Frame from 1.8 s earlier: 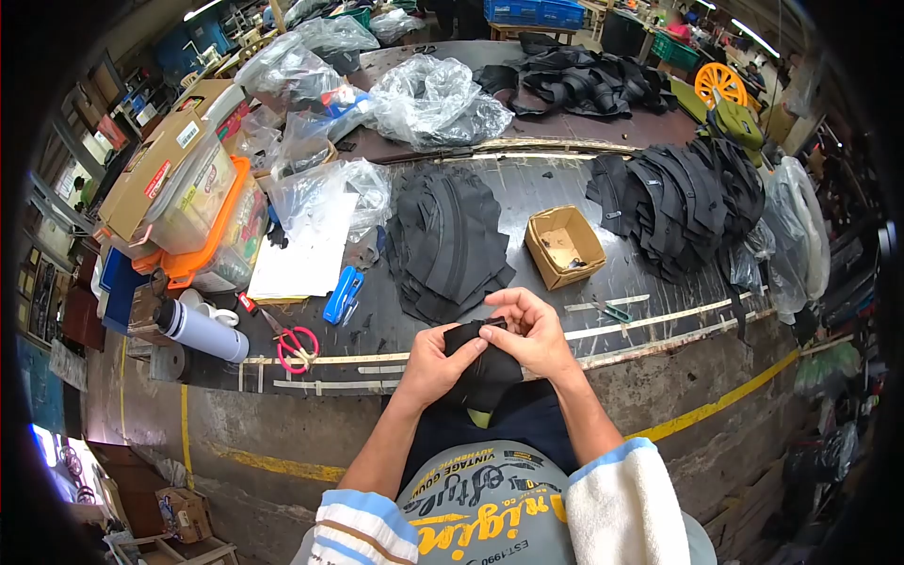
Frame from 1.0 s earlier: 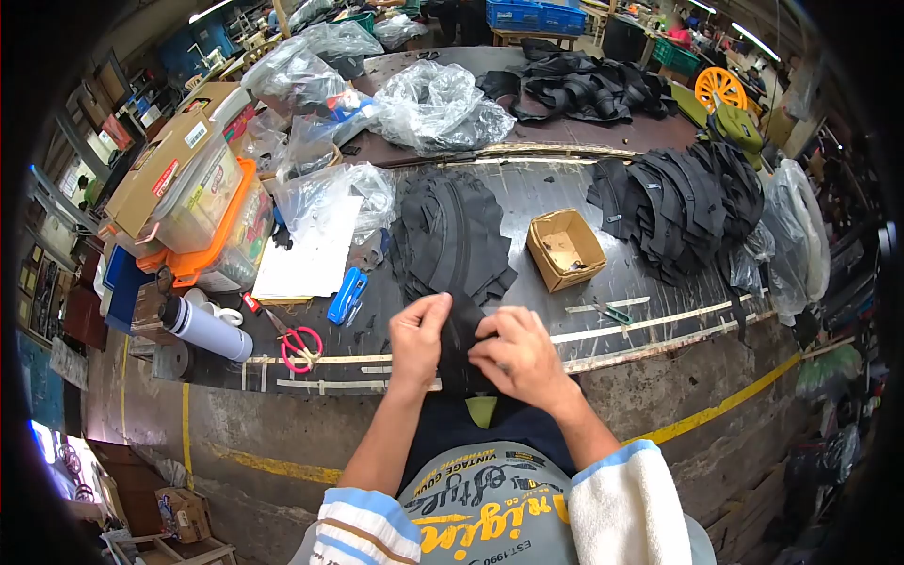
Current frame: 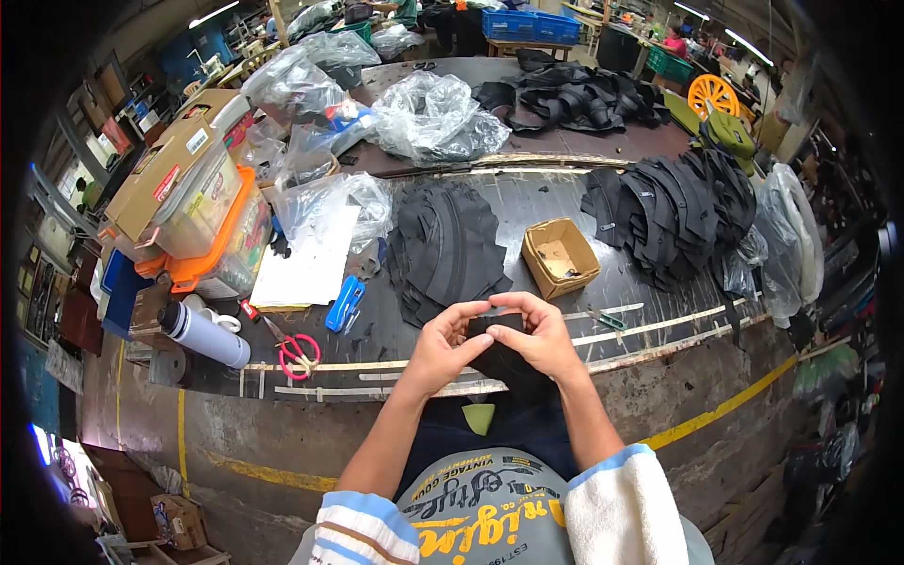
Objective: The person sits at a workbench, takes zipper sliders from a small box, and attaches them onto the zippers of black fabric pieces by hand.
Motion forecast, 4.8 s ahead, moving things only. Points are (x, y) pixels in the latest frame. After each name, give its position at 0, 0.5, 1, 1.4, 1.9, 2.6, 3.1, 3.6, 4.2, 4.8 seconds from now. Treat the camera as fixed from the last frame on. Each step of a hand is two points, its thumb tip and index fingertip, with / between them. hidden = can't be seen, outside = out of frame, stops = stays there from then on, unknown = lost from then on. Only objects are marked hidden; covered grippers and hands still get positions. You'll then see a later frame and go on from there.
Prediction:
black fabric piece with zipper: (508, 362) (488, 366) (470, 373) (471, 373) (468, 358) (471, 347) (472, 351) (475, 352) (475, 357) (476, 362)
small zipper slider: hidden hidden hidden hidden (523, 239) (487, 286) (480, 292) (477, 303) (471, 310) (472, 313)
left hand: (483, 346)/(484, 312) (481, 333)/(484, 325) (463, 338)/(460, 329) (460, 336)/(456, 328) (463, 325)/(463, 317) (470, 317)/(469, 315) stops
right hand: (498, 337)/(496, 301) (498, 327)/(491, 320) (548, 244)/(547, 245) (550, 251)/(553, 249) (528, 251)/(520, 245) (491, 286)/(479, 276) (490, 286)/(480, 284) (489, 294)/(482, 297) (482, 312)/(476, 308) (478, 321)/(475, 308)

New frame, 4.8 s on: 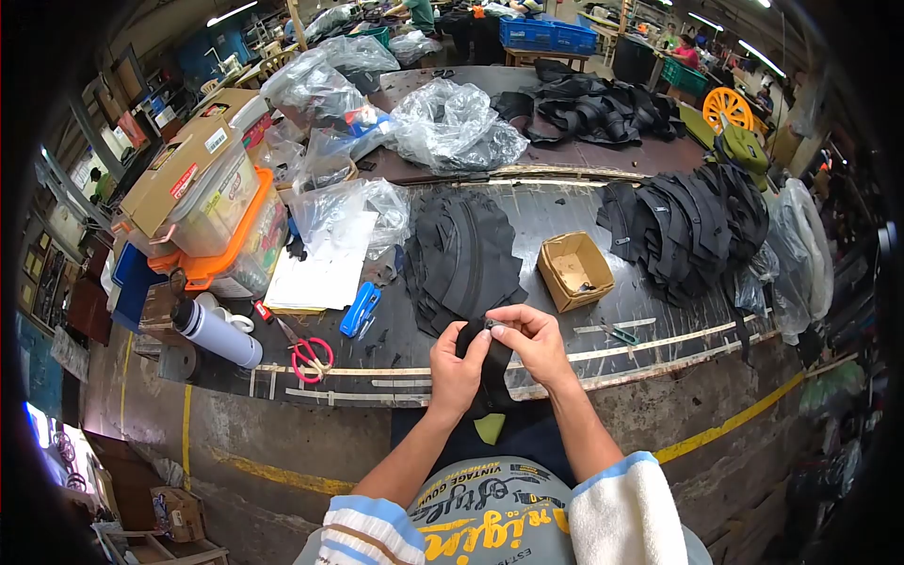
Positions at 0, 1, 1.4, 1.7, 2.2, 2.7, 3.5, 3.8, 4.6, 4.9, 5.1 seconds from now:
left hand: (487, 336)/(485, 333) (474, 334)/(479, 334) (474, 338)/(480, 339) (480, 345)/(485, 344) (479, 349)/(480, 352) (474, 352)/(475, 357) (477, 350)/(482, 350) stops
right hand: (494, 332)/(492, 320) (493, 336)/(486, 326) (493, 341)/(484, 333) (497, 336)/(489, 326) (493, 338)/(485, 330) (490, 343)/(481, 337) (493, 345)/(485, 333) (498, 341)/(491, 332) (496, 340)/(502, 310) (490, 344)/(502, 318) (492, 339)/(509, 316)

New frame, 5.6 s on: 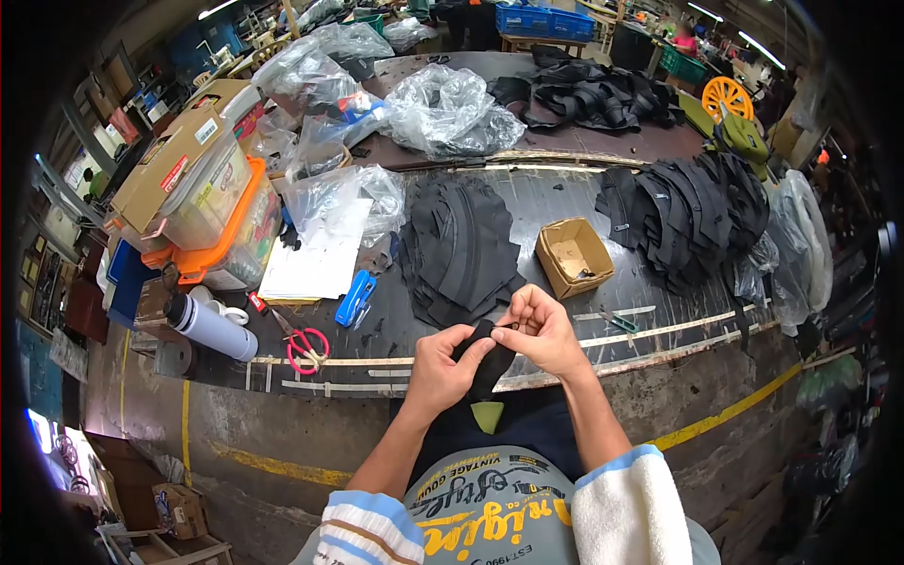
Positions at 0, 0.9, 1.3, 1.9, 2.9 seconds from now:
black fabric piece with zipper: (489, 366) (476, 369) (478, 335) (469, 299) (462, 260)
left hand: (483, 344)/(483, 344) (472, 325)/(479, 323) (466, 274)/(471, 271) (371, 250)/(377, 241) (442, 317)/(438, 305)
right hand: (499, 337)/(511, 312) (492, 336)/(492, 329) (485, 328)/(489, 311) (549, 340)/(549, 323) (518, 224)/(530, 200)

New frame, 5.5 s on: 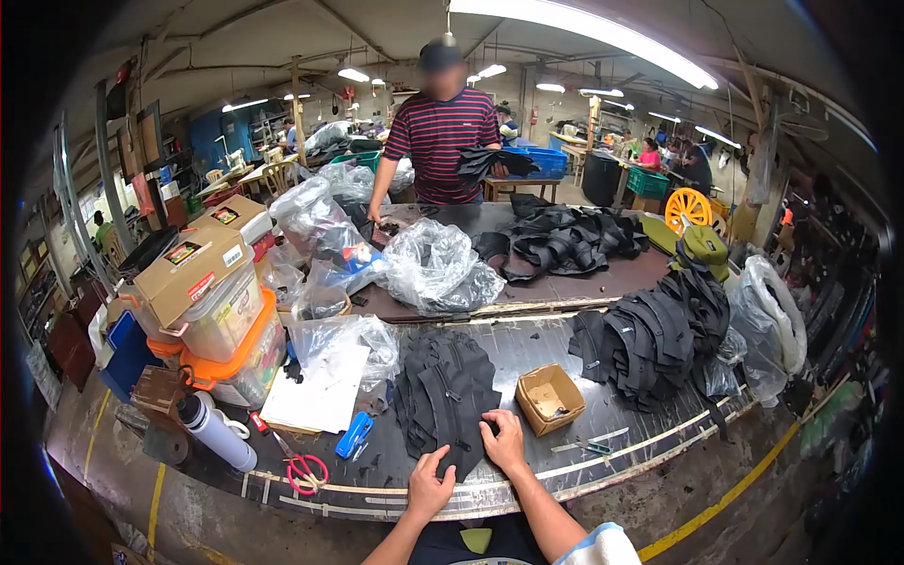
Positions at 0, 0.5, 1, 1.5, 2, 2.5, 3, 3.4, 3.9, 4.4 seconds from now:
right hand: (483, 425)/(486, 418) (483, 425)/(486, 418) (483, 425)/(485, 419) (483, 425)/(485, 418) (484, 425)/(486, 418) (483, 424)/(485, 418) (484, 427)/(485, 421) (482, 426)/(486, 415) (456, 446)/(466, 411) (456, 446)/(466, 412)

